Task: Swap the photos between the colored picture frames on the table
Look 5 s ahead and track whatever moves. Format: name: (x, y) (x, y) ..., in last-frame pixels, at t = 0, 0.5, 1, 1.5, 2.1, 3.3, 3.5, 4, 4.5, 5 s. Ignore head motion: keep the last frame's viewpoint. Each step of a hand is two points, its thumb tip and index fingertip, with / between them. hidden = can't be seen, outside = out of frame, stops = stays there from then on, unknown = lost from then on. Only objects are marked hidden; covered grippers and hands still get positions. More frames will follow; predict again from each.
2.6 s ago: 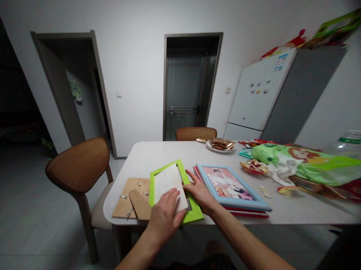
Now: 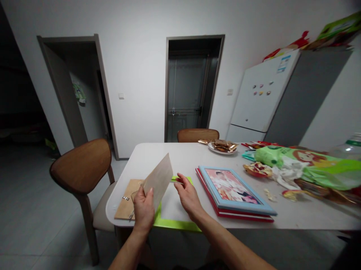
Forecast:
photo of a woman in a yellow dress: (157, 182) (183, 197) (176, 197) (175, 200) (184, 199) (184, 199) (184, 199) (184, 199) hidden hidden
brown backing board with stand: (130, 200) (130, 200) (130, 200) (130, 200) (136, 199) (147, 201) (145, 201) (146, 196) (186, 193) (189, 197)
left hand: (153, 187)/(152, 179) (165, 201)/(160, 189) (170, 214)/(168, 200) (167, 214)/(167, 201) (139, 226)/(139, 204) (143, 206)/(147, 193) (141, 204)/(146, 193) (142, 199)/(144, 188) (177, 208)/(175, 188) (188, 234)/(186, 207)
right hand: (174, 181)/(174, 174) (196, 189)/(188, 181) (186, 189)/(182, 186) (180, 191)/(182, 184) (143, 220)/(146, 205) (160, 216)/(152, 202) (157, 217)/(150, 201) (165, 208)/(158, 192) (208, 199)/(195, 186) (201, 204)/(192, 198)

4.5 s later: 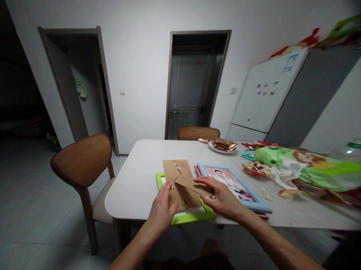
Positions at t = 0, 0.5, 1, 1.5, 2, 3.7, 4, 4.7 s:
lime green picture frame: (183, 197) (183, 197) (174, 192) (174, 193) (173, 193) (182, 195) (186, 197) (183, 194)
brown backing board with stand: (182, 185) (181, 191) (174, 190) (174, 193) (173, 193) (176, 193) stops
left hand: (174, 203)/(173, 184) (184, 228)/(183, 202) (168, 219)/(172, 211) (167, 220)/(166, 213) (167, 221)/(165, 213) (169, 216)/(162, 206) (172, 218)/(163, 212) (168, 218)/(163, 215)
right hand: (205, 195)/(193, 182) (198, 200)/(189, 194) (188, 207)/(181, 198) (187, 191)/(184, 191) (187, 190)/(184, 193) (165, 202)/(162, 199) unknown

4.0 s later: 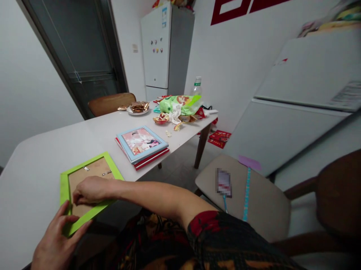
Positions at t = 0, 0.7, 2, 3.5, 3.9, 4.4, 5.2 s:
lime green picture frame: (91, 189) (76, 193) (58, 202) (131, 130) (129, 138) (59, 149) (20, 161)
photo of a woman in a yellow dress: hidden hidden hidden (129, 127) (127, 137) (56, 148) (18, 158)
light blue picture frame with photo: (141, 142) (141, 142) (141, 142) (141, 142) (141, 153) (77, 161) (3, 184)
red picture frame: (143, 150) (143, 150) (143, 150) (143, 150) (145, 159) (90, 167) (64, 176)
left hand: (87, 219)/(78, 221) (86, 222)/(78, 224) (84, 226)/(77, 227) (128, 154)/(121, 147) (131, 158)/(127, 154) unknown

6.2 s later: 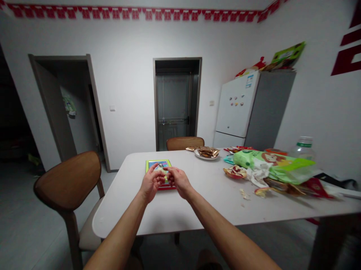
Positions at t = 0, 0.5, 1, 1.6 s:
left hand: (162, 170)/(161, 164) (148, 152)/(158, 169) (146, 158)/(155, 174) (154, 181)/(158, 185)
right hand: (167, 168)/(163, 168) (166, 150)/(166, 168) (162, 156)/(161, 173) (159, 186)/(157, 182)

